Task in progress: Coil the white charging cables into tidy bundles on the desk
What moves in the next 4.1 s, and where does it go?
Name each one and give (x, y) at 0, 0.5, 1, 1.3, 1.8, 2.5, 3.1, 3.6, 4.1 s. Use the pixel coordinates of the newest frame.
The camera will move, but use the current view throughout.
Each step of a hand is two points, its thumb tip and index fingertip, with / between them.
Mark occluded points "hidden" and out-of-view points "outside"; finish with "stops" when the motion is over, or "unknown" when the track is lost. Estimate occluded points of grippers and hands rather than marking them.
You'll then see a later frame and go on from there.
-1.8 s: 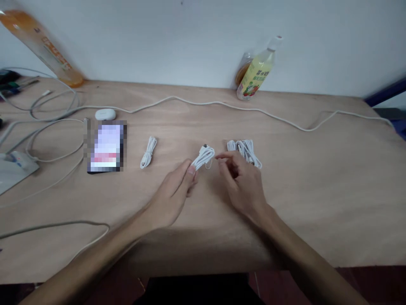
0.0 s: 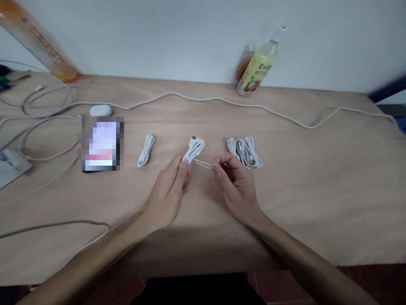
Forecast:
white coiled charging cable: (193, 151) (204, 162) (204, 170) (208, 170) (207, 169) stops
white twist tie: (204, 164) (201, 167) (199, 170) (202, 174) (203, 175) (201, 172) (201, 175) (202, 173) (203, 172)
left hand: (189, 160)/(186, 180) (203, 167)/(198, 188) (204, 171)/(197, 191) (205, 179)/(194, 193) (203, 179)/(191, 193) (201, 174)/(192, 189) (201, 178)/(181, 188) (201, 171)/(184, 189) (203, 169)/(190, 191)
right hand: (209, 165)/(212, 170) (209, 168)/(209, 174) (215, 170)/(220, 167) (211, 175)/(202, 158) (204, 180)/(198, 177) (201, 173)/(201, 173) (204, 175)/(209, 180) (209, 174)/(210, 178) (207, 174)/(205, 176)

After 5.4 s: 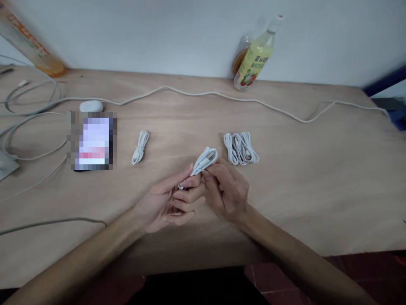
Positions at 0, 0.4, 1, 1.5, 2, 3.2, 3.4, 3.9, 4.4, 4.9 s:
white coiled charging cable: (201, 164) (203, 164) (209, 175) (197, 173) (198, 164) (200, 168) (200, 166) (202, 164) (202, 163) (196, 163)
white twist tie: hidden hidden (202, 175) hidden hidden (204, 169) hidden hidden hidden (202, 162)
left hand: (201, 166)/(185, 190) (202, 162)/(192, 189) (204, 175)/(197, 193) (208, 167)/(206, 174) (207, 172)/(202, 164) (207, 174)/(206, 163) (207, 176)/(203, 164) (203, 172)/(205, 164) (204, 172)/(204, 165) (203, 166)/(203, 161)
right hand: (207, 173)/(200, 183) (205, 166)/(202, 183) (203, 167)/(210, 179) (201, 178)/(199, 189) (206, 165)/(211, 181) (207, 166)/(207, 179) (205, 164)/(209, 180) (201, 163)/(209, 177) (202, 161)/(209, 177) (203, 168)/(200, 161)

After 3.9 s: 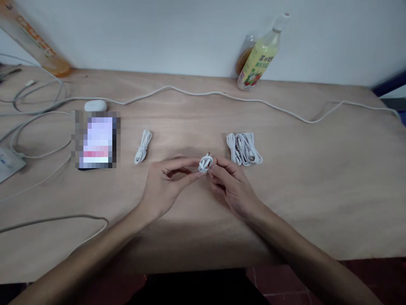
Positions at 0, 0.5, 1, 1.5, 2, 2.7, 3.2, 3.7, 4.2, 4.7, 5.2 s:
white coiled charging cable: (205, 164) (204, 164) (199, 163) (201, 165) (201, 165) (199, 166) (199, 171) (200, 165) stops
right hand: (204, 163)/(212, 177) (205, 161)/(212, 177) (206, 168)/(203, 161) (210, 164)/(207, 170) (207, 163)/(209, 172) (211, 159)/(207, 169) (209, 159)/(206, 150) (208, 154)/(208, 161) (205, 159)/(207, 163) (204, 162)/(206, 162) (209, 153)/(211, 161)

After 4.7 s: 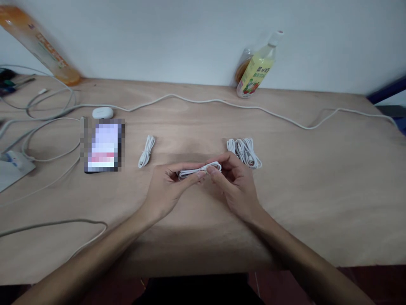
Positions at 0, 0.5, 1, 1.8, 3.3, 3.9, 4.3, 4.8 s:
white coiled charging cable: (200, 170) (201, 169) (204, 167) (206, 164) (207, 168) (205, 169) (204, 169) (200, 166)
left hand: (207, 172)/(207, 166) (211, 175)/(209, 163) (209, 172)/(205, 161) (206, 169)/(202, 160) (201, 165)/(201, 169) (200, 160)/(200, 171) (209, 176)/(206, 165) (205, 171)/(202, 164)
right hand: (205, 166)/(208, 167) (210, 158)/(212, 166) (218, 153)/(216, 163) (218, 156)/(213, 159) (215, 154)/(218, 170) (214, 156)/(214, 158) (221, 151)/(213, 161) (219, 155)/(208, 157)

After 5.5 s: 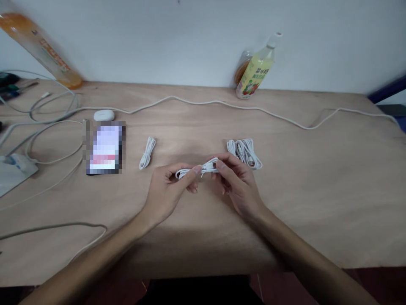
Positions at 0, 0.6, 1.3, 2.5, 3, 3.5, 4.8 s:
white coiled charging cable: (199, 169) (215, 170) (215, 163) (241, 152) (241, 150) hidden hidden
white coiled charging cable: (147, 153) (147, 153) (147, 153) (147, 153) (150, 149) (153, 150) (155, 149)
bunch of white cable bundles: (244, 153) (244, 153) (244, 153) (244, 153) (236, 154) stops
left hand: (203, 167)/(198, 189) (214, 181)/(217, 180) (210, 176)/(216, 187) (166, 156)/(165, 146) (151, 157)/(149, 143) (153, 158)/(152, 142) (157, 156)/(154, 142)
right hand: (213, 159)/(207, 165) (226, 150)/(214, 149) (213, 161)/(216, 167) (236, 148)/(240, 152) (236, 149)/(241, 151) (232, 151)/(239, 147) (231, 151)/(231, 153)

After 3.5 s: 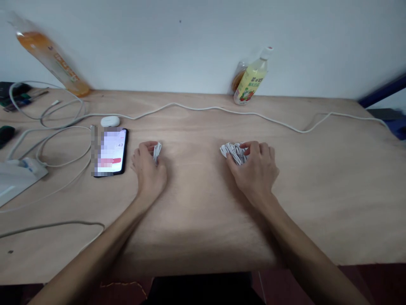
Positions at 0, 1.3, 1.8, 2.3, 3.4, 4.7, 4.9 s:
white coiled charging cable: (157, 152) (158, 152) (159, 152) (159, 152) (202, 164) (212, 172) (209, 168)
bunch of white cable bundles: (235, 153) (235, 154) (239, 153) (239, 152) (245, 155) stops
right hand: (231, 153)/(238, 149) (230, 154)/(231, 155) (244, 154)/(245, 155) (240, 154)/(243, 149) (205, 171)/(206, 155) (217, 163)/(206, 153) (221, 161)/(216, 155)

